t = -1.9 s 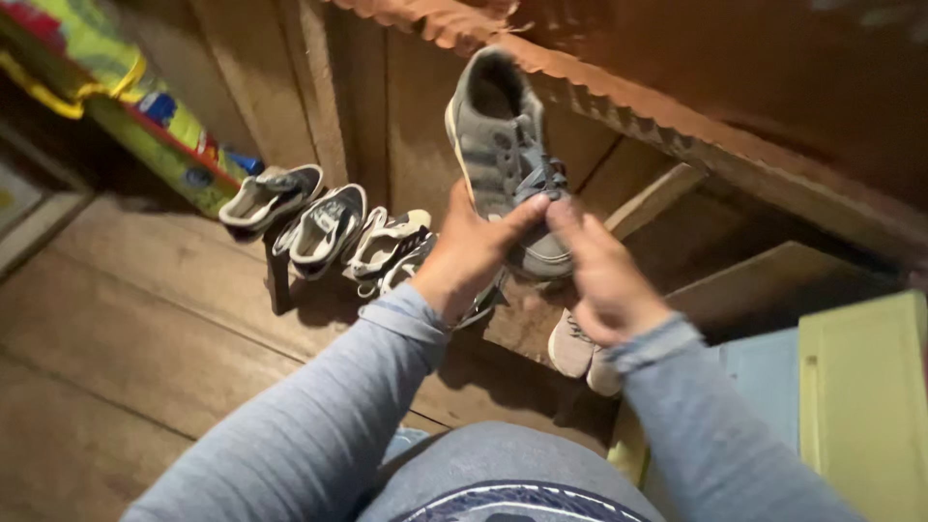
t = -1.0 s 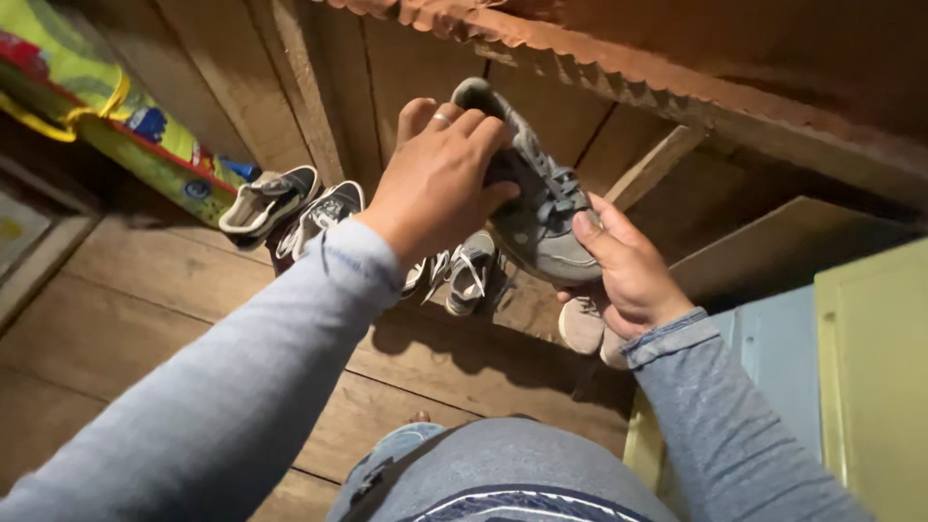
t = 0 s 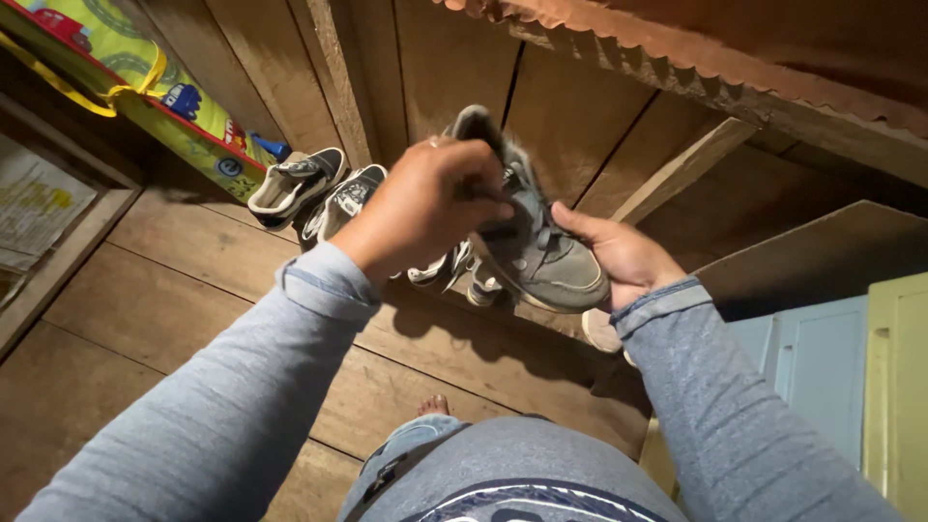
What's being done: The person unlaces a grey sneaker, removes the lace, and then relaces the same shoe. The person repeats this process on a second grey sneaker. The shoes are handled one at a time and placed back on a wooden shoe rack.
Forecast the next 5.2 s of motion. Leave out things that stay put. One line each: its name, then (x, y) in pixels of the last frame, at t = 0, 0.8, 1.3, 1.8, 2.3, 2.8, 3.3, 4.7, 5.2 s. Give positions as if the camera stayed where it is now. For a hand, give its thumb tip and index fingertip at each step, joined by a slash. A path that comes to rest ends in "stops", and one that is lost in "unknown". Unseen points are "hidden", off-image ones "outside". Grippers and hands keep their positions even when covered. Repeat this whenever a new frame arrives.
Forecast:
grey sneaker: (525, 225) (480, 238) (538, 249) (560, 250) (558, 251) (531, 187) (506, 139) (555, 160) (556, 151)
grey shoelace: (539, 225) (634, 215) (558, 238) (579, 237) (576, 242) (537, 183) (502, 128) (543, 161) (553, 144)
left hand: (503, 210)/(487, 185) (453, 212)/(438, 192) (512, 214)/(512, 194) (546, 216)/(549, 197) (546, 210)/(543, 192) (511, 158)/(499, 153) (483, 144)/(469, 148) (511, 135)/(520, 148) (537, 108)/(508, 134)
right hand: (566, 203)/(534, 220) outside/(914, 71) (561, 202)/(550, 200) (582, 212)/(579, 204) (573, 212)/(557, 183) (554, 168)/(556, 159) (501, 167)/(517, 165) (618, 142)/(608, 139) (615, 143)/(609, 136)

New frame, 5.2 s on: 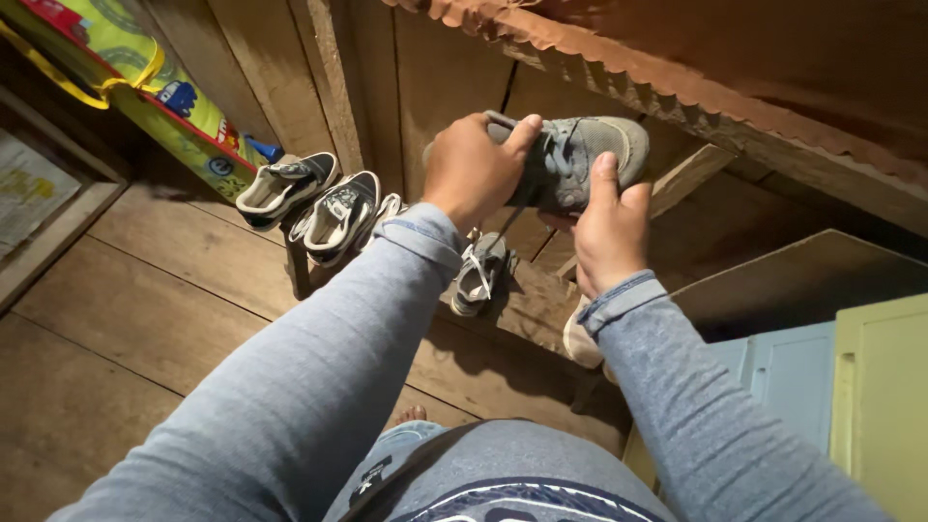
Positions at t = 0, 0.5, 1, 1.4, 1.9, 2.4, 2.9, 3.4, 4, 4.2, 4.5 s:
grey sneaker: (554, 164) (561, 143) (472, 111) (392, 113) (523, 149) (526, 208) (548, 221) (539, 206) (531, 225) (521, 231) (530, 234)
grey shoelace: (551, 157) (553, 143) (491, 147) (538, 203) (527, 159) (539, 197) (558, 204) (570, 183) (572, 191) (547, 182) (550, 176)
left hand: (537, 121)/(507, 146) (513, 102)/(554, 127) (452, 118)/(466, 106) (329, 77)/(370, 78) (485, 118)/(504, 149) (471, 166)/(474, 165) (525, 218)/(515, 195) (506, 163)/(498, 172) (513, 158)/(506, 167) (521, 163)/(512, 170) (535, 175)/(526, 177)
right hand: (611, 158)/(604, 151) (598, 155)/(553, 164) (583, 256)/(575, 279) (706, 261)/(701, 253) (560, 121)/(563, 172) (584, 169)/(591, 203) (607, 177)/(605, 197) (622, 153)/(622, 154) (569, 146)/(572, 148) (547, 176)/(558, 174) (559, 168)/(565, 171)

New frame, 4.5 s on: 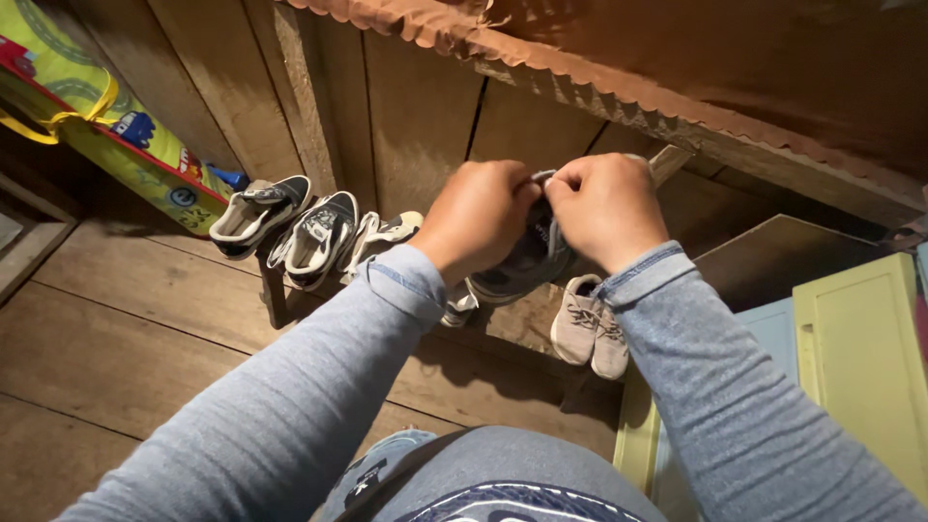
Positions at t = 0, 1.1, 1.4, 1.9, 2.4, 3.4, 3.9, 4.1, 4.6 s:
grey sneaker: (531, 244) (531, 251) (521, 260) (528, 262) (529, 238) (599, 202) (573, 229) (585, 238) (575, 244)
grey shoelace: (545, 188) (528, 244) (503, 218) (527, 244) (539, 233) (605, 196) (632, 212) (647, 228) (581, 238)
left hand: (533, 188)/(524, 191) (501, 206)/(509, 198) (497, 169)/(502, 169) (477, 182)/(449, 185) (510, 200)/(504, 190) (560, 181)/(549, 167) (537, 201)/(529, 195) (547, 202)/(542, 202) (548, 211)/(548, 208)
right hand: (553, 181)/(559, 183) (575, 216)/(567, 223) (562, 248)/(547, 237) (580, 259)/(564, 252) (579, 246)/(565, 235) (647, 187)/(580, 201) (755, 188)/(742, 180) (797, 144)/(785, 124) (583, 228)/(577, 226)

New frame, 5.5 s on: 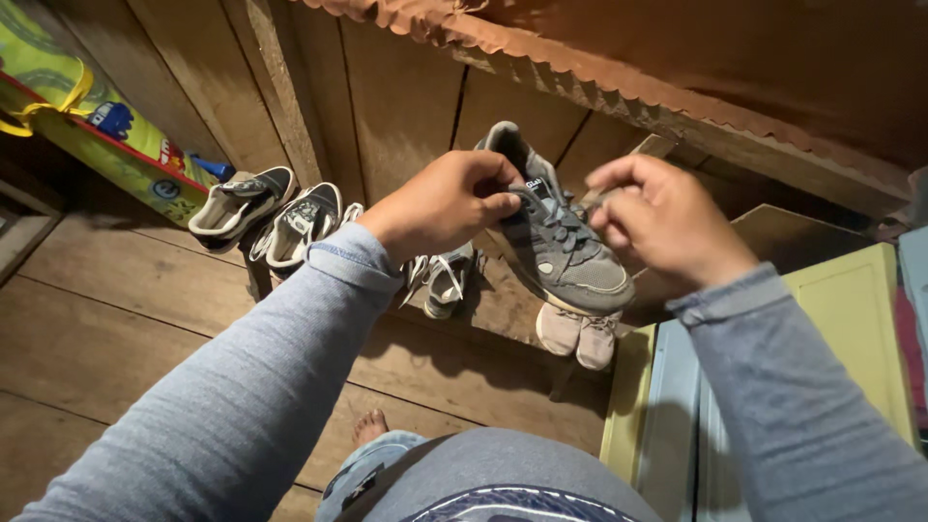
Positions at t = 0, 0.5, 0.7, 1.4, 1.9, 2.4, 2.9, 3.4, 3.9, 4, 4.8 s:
grey sneaker: (551, 232) (544, 227) (536, 229) (529, 216) (513, 155) (522, 118) (552, 131) (608, 130) (597, 148) (595, 151) (591, 139)
grey shoelace: (567, 225) (547, 231) (544, 233) (533, 183) (507, 198) (509, 153) (545, 127) (570, 136) (585, 143) (578, 148) (574, 146)
left hand: (519, 202)/(517, 201) (513, 211)/(514, 192) (513, 209)/(518, 188) (527, 182)/(519, 175) (485, 149)/(483, 156) (492, 130)/(489, 133) (520, 166)/(499, 172) (520, 210)/(496, 204) (540, 132)/(551, 152) (540, 129)/(553, 148) (541, 111)/(553, 119)
right hand: (592, 206)/(580, 200) (557, 198)/(542, 197) (551, 208)/(543, 212) (541, 199)/(544, 176) (539, 235)/(526, 240) (577, 226)/(558, 217) (643, 120)/(601, 115) (705, 116)/(676, 118) (665, 131)/(657, 116) (665, 132)/(656, 116) (660, 118)/(669, 108)

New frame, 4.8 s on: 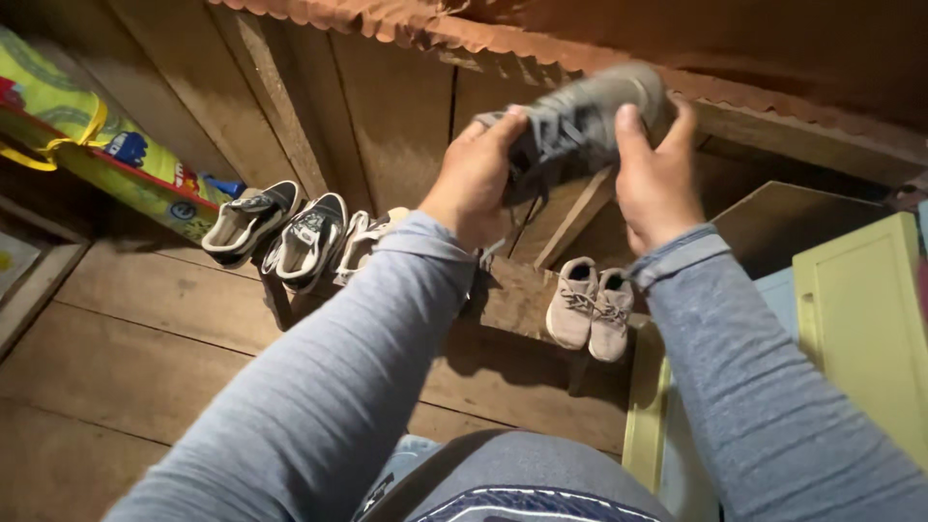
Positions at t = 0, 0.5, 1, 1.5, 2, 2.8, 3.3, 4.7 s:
grey sneaker: (568, 133) (548, 98) (544, 130) (555, 147) (526, 155) (456, 177) (497, 206) (540, 189)
grey shoelace: (551, 141) (537, 126) (522, 154) (565, 142) (526, 147) (579, 175) (508, 181) (542, 149)
left hand: (516, 107)/(530, 115) (492, 97)/(511, 104) (481, 110)/(496, 117) (483, 106)/(450, 98) (463, 128)/(467, 110) (414, 145)/(407, 146) (465, 159)/(460, 161) (515, 168)/(516, 163)
right hand: (635, 109)/(647, 98) (553, 148)/(556, 172) (539, 181)/(551, 215) (614, 131)/(586, 163) (581, 160)/(569, 191) (799, 69)/(790, 66) (517, 173)/(519, 173) (540, 160)/(552, 129)

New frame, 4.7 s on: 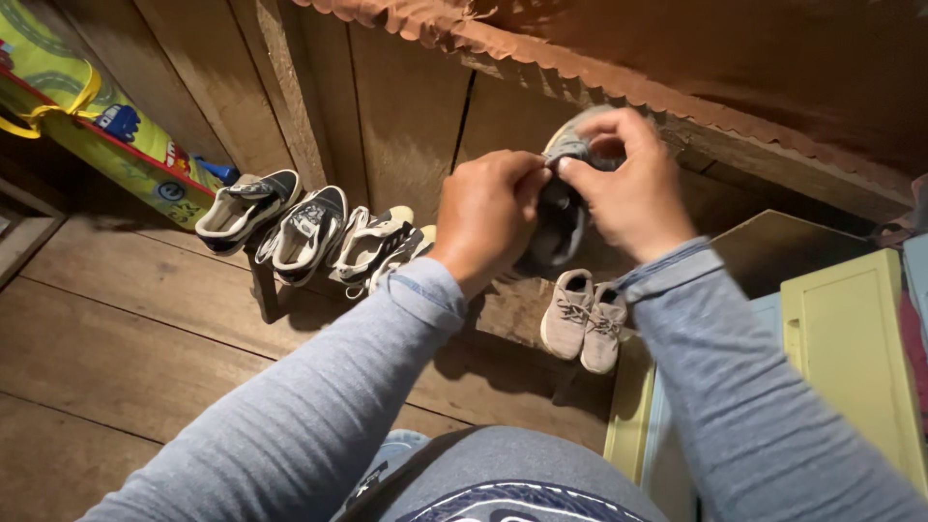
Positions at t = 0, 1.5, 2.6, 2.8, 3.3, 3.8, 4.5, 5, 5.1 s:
grey sneaker: (566, 191) (510, 261) (513, 230) (509, 233) (508, 239) (513, 262) (508, 267) (538, 253) (541, 251)
grey shoelace: (568, 152) (487, 170) (523, 221) (520, 226) (516, 227) (525, 234) (515, 242) (550, 225) (552, 222)
left hand: (545, 169)/(545, 164) (469, 60)/(454, 72) (505, 175)/(509, 195) (497, 188)/(500, 197) (489, 222)/(488, 207) (495, 227)/(494, 224) (474, 231)/(481, 243) (508, 249)/(516, 214) (507, 243)/(511, 217)
right hand: (566, 163)/(579, 134) (572, 260)/(546, 242) (555, 246)/(545, 220) (557, 248)/(544, 227) (566, 237)/(535, 239) (570, 190)/(569, 198) (583, 193)/(571, 194) (575, 195)/(579, 194) (577, 196)/(581, 197)

